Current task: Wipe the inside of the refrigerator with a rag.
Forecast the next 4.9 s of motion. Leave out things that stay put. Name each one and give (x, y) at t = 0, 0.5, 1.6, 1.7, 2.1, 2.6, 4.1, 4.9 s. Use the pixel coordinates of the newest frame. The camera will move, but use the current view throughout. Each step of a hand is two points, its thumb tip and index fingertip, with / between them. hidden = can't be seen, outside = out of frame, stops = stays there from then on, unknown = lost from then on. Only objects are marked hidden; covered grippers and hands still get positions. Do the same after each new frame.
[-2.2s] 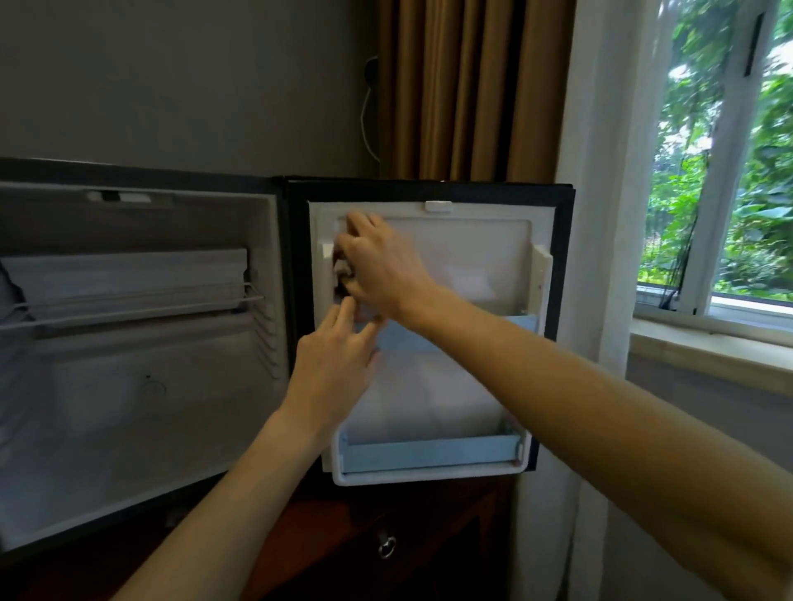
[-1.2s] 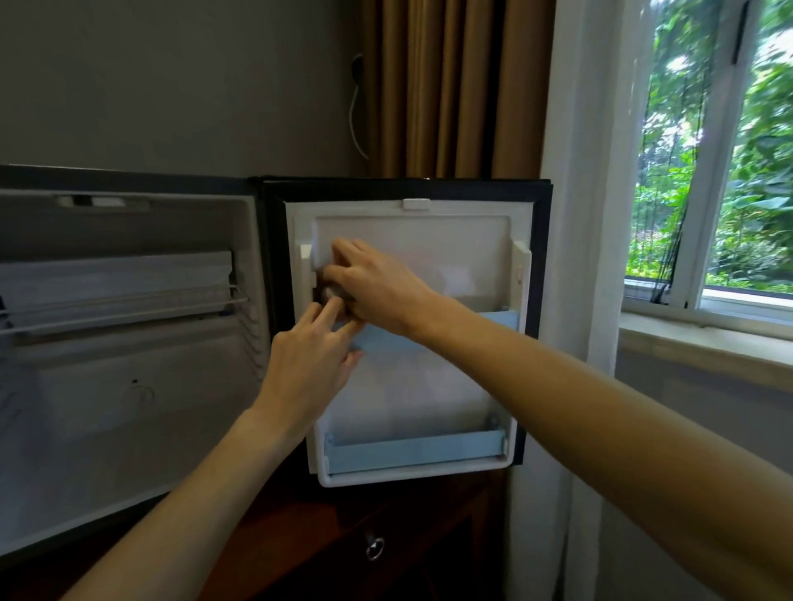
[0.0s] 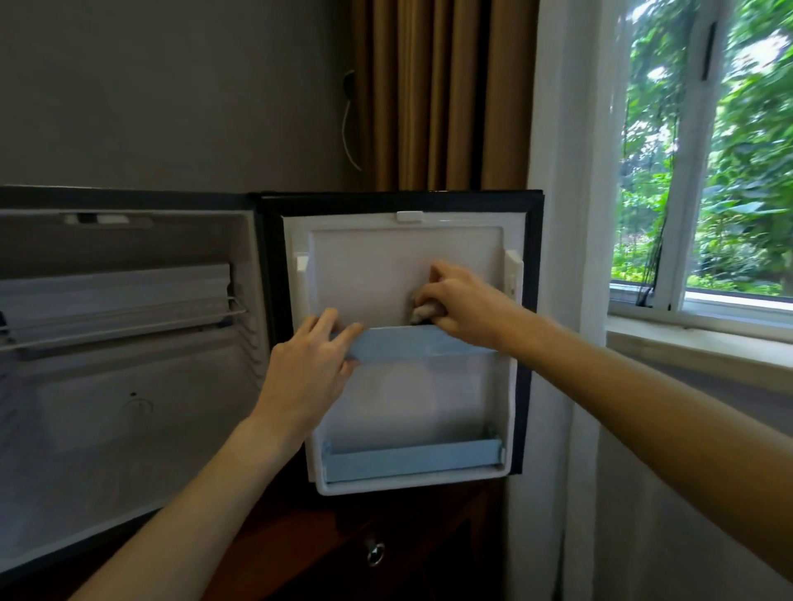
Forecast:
gray-brown rag: (426, 311) (354, 298) (319, 272) (352, 269) (446, 264) (358, 306) (446, 283) (413, 240)
left hand: (352, 365)/(356, 328) (352, 362)/(357, 327) (350, 367)/(355, 328) (350, 366)/(355, 328) (350, 367)/(355, 329) (350, 367)/(356, 328) (349, 362)/(355, 325) (346, 316)/(351, 284)
right hand: (426, 313)/(419, 308) (357, 292)/(353, 281) (325, 268)/(321, 252) (358, 270)/(354, 254) (443, 267)/(445, 255) (356, 303)/(361, 295) (448, 286)/(449, 270) (412, 245)/(410, 225)

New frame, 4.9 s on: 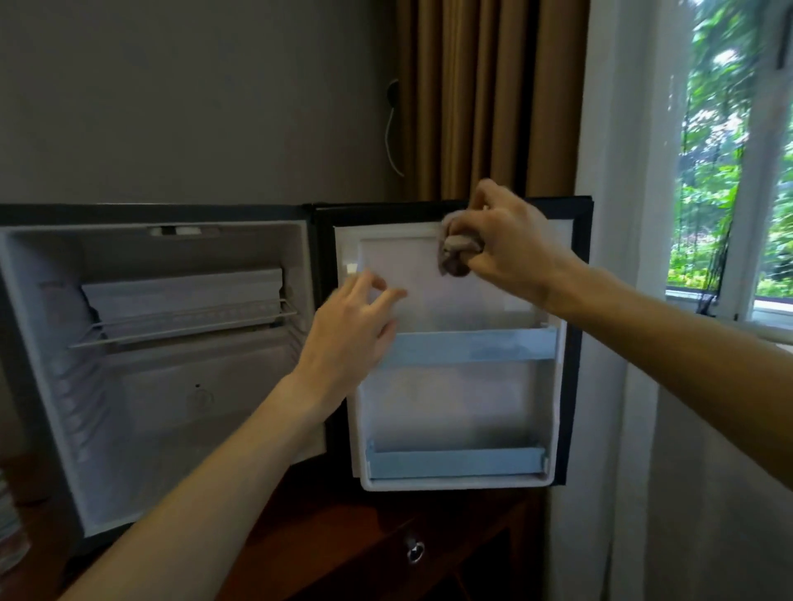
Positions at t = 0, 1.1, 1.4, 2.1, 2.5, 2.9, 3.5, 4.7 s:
gray-brown rag: (458, 249) (323, 237) (387, 243) (439, 247) (375, 250) (422, 240) (455, 248) (538, 244)
left hand: (392, 322)/(397, 291) (359, 294)/(349, 258) (357, 296)/(348, 270) (363, 294)/(354, 265) stops
right hand: (457, 254)/(456, 235) (319, 236)/(323, 224) (379, 239)/(378, 221) (438, 245)/(442, 231) (380, 246)/(373, 223) (426, 251)/(419, 215) (458, 254)/(448, 226) (526, 264)/(533, 232)

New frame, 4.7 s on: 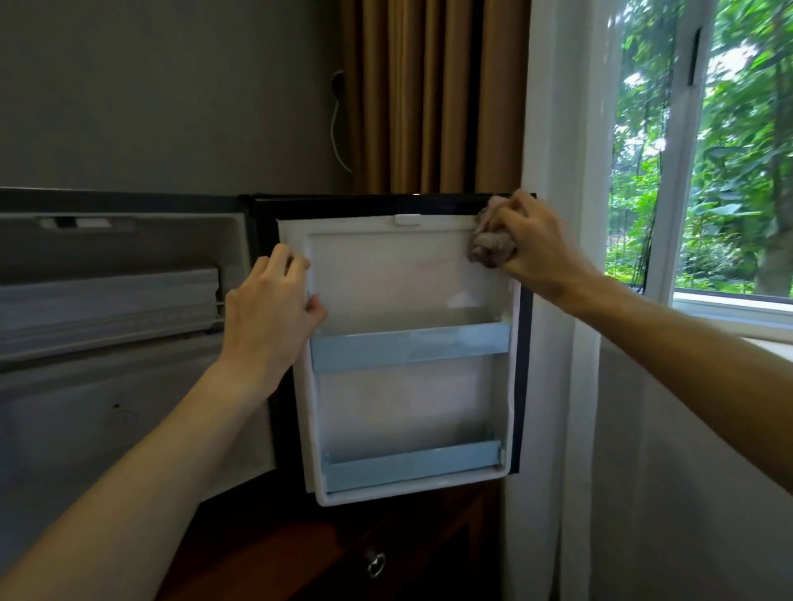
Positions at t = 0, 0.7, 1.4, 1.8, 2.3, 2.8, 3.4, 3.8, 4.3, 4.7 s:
gray-brown rag: (492, 239) (488, 239) (510, 232) (545, 254) (538, 276) (528, 349) (526, 406) (536, 304) (529, 416) (536, 273)
left hand: (313, 297)/(302, 267) (313, 296)/(302, 265) (314, 299)/(304, 265) (428, 329)/(425, 294) (475, 356)/(482, 317) (468, 352)/(478, 320) (471, 351)/(477, 321) (504, 350)/(486, 326) (507, 351)/(488, 323) (510, 350)/(490, 323)
right hand: (480, 260)/(487, 227) (484, 249)/(485, 229) (504, 248)/(505, 226) (543, 258)/(542, 243) (525, 297)/(530, 281) (515, 365)/(516, 344) (511, 422)/(514, 406) (525, 313)/(527, 292) (514, 429)/(516, 411) (531, 279)/(531, 260)

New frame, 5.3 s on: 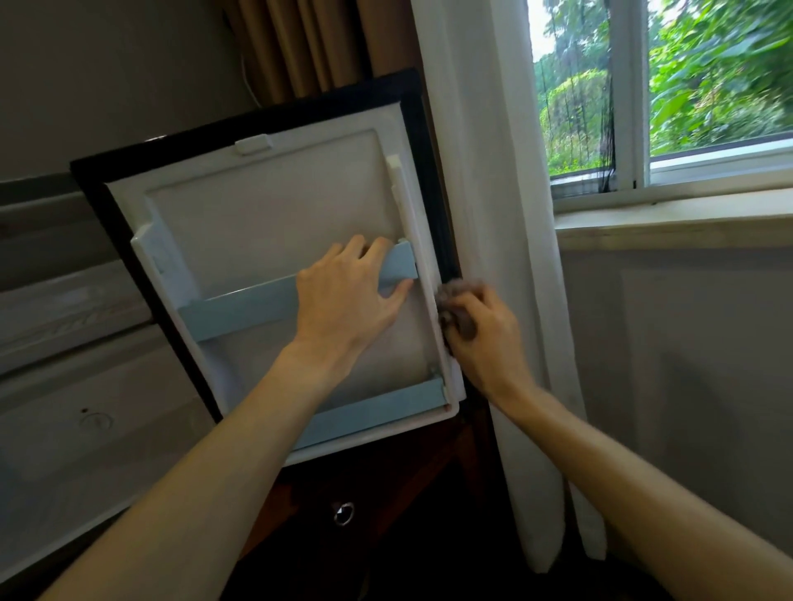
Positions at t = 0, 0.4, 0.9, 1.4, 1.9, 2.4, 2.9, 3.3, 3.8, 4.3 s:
gray-brown rag: (456, 309) (438, 237) (454, 301) (440, 242) (425, 182) (463, 352) (423, 170) (467, 363) (437, 233) (459, 324)
right hand: (443, 324)/(442, 302) (429, 251)/(430, 226) (441, 315)/(440, 293) (429, 261)/(430, 233) (411, 195)/(412, 172) (452, 370)/(448, 350) (413, 180)/(413, 164) (460, 376)/(453, 360) (427, 244)/(428, 224) (447, 343)/(444, 319)

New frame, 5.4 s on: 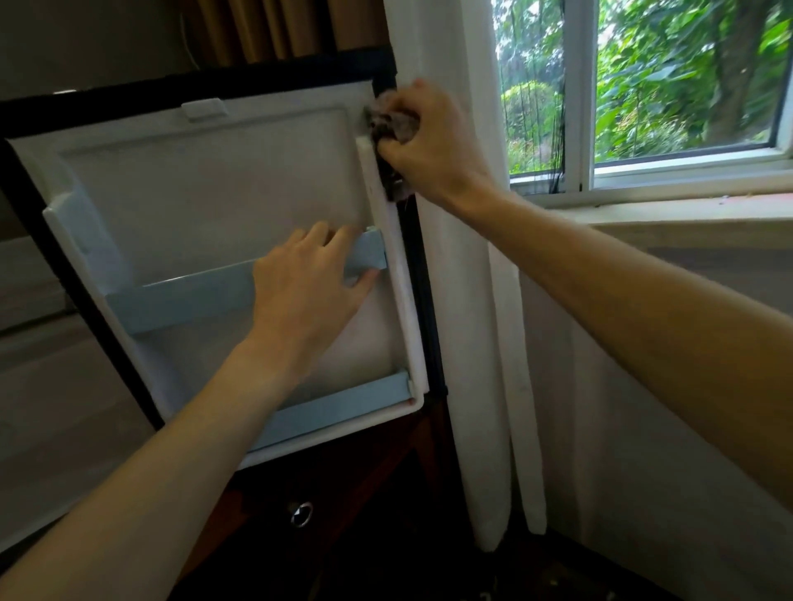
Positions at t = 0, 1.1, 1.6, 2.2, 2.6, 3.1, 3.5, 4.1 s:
gray-brown rag: (393, 136) (413, 241) (419, 274) (431, 346) (427, 320) (223, 208) outside outside
left hand: (373, 263)/(353, 230) (374, 261)/(350, 229) (374, 262)/(351, 230) (374, 265)/(349, 234) (365, 275)/(347, 236) (233, 264)/(166, 165) outside outside
right hand: (381, 142)/(381, 125) (405, 256)/(400, 233) (409, 289)/(407, 271) (425, 358)/(419, 346) (425, 336)/(418, 323) (222, 233)/(215, 203) outside (203, 294)/(238, 286)

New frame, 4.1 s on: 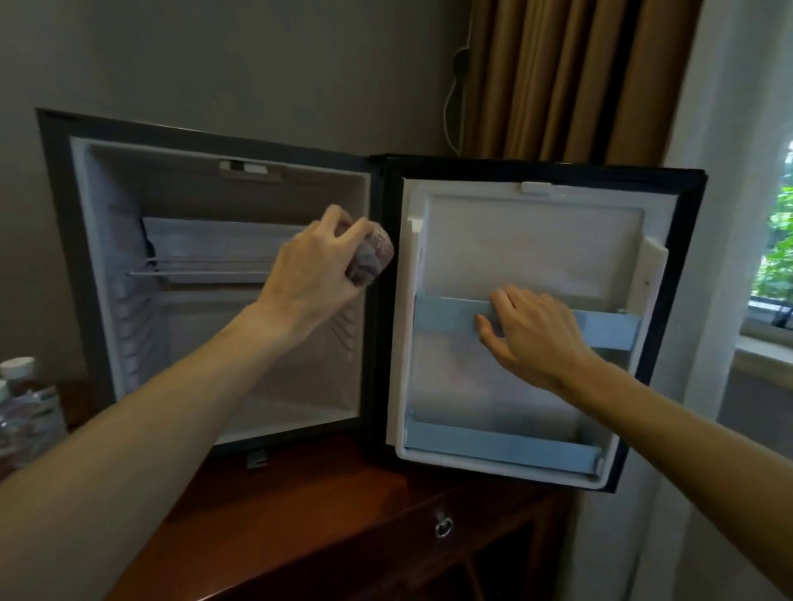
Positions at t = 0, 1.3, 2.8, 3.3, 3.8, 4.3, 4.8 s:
gray-brown rag: (368, 252) (399, 230) (399, 263) (392, 345) (402, 282) (397, 344) (401, 273)
left hand: (366, 277)/(366, 231) (408, 248)/(407, 217) (410, 280)/(410, 259) (403, 368)/(399, 345) (401, 299)/(405, 284) (399, 360)/(404, 336) (404, 296)/(407, 277)

